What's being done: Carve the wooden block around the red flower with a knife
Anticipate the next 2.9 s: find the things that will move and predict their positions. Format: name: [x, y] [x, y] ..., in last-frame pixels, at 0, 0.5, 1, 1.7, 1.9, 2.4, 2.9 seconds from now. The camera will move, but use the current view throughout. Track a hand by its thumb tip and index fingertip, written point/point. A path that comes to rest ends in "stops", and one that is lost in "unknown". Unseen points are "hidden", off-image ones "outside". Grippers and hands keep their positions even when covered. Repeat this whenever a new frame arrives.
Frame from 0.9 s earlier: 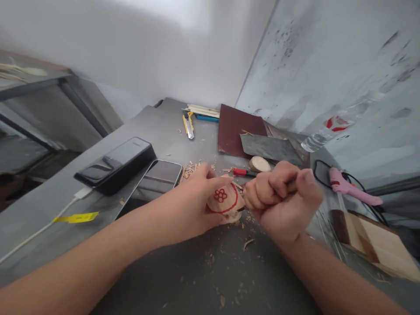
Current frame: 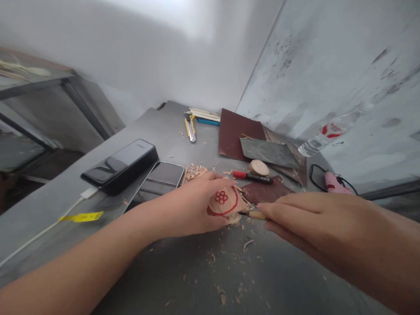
left hand: [225, 219]/[241, 197] [227, 220]/[238, 195] [231, 219]/[237, 187] stops

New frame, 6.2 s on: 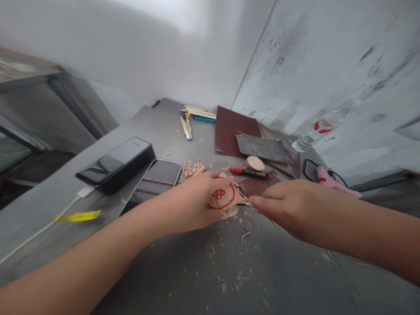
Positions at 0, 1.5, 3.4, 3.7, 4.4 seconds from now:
left hand: [225, 210]/[234, 202] [235, 212]/[236, 201] [227, 215]/[237, 192] [226, 217]/[236, 182] [233, 215]/[238, 184]

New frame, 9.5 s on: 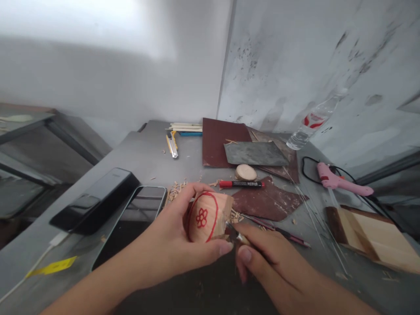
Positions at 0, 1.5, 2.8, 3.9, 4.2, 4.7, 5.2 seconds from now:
wooden-handled carving knife: [241, 239] [228, 198] [228, 218] [233, 203] [233, 197] [236, 200] [228, 218]
left hand: [230, 246]/[217, 199] [209, 233]/[220, 196] [209, 233]/[220, 202] [206, 229]/[215, 216] [204, 230]/[221, 203] [206, 229]/[213, 218] [207, 231]/[215, 216]
right hand: [239, 241]/[232, 262] [234, 165]/[240, 218] [214, 195]/[246, 232] [235, 166]/[243, 215] [234, 167]/[243, 210] [247, 162]/[245, 213] [227, 202]/[245, 237]

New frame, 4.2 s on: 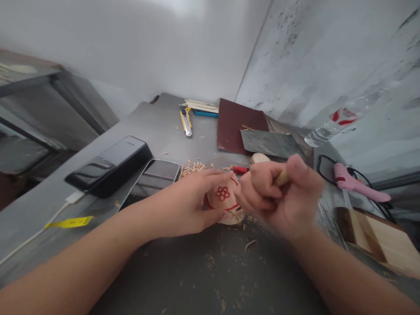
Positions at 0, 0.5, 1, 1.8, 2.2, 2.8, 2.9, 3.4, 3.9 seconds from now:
wooden-handled carving knife: [279, 179] [280, 183] [281, 200] [291, 184] [282, 180] [289, 193] [283, 179] [287, 181] [268, 172]
left hand: [221, 211]/[240, 188] [224, 210]/[231, 201] [225, 212]/[233, 200] [223, 211]/[238, 185] [226, 212]/[240, 184] [223, 210]/[236, 194] [223, 209]/[236, 195] [224, 210]/[231, 201] [223, 209]/[231, 203]
right hand: [298, 143]/[281, 196] [317, 139]/[283, 199] [299, 180]/[293, 223] [307, 159]/[288, 196] [305, 161]/[285, 196] [311, 168]/[287, 204] [305, 160]/[284, 198] [308, 162]/[284, 199] [287, 149]/[276, 189]

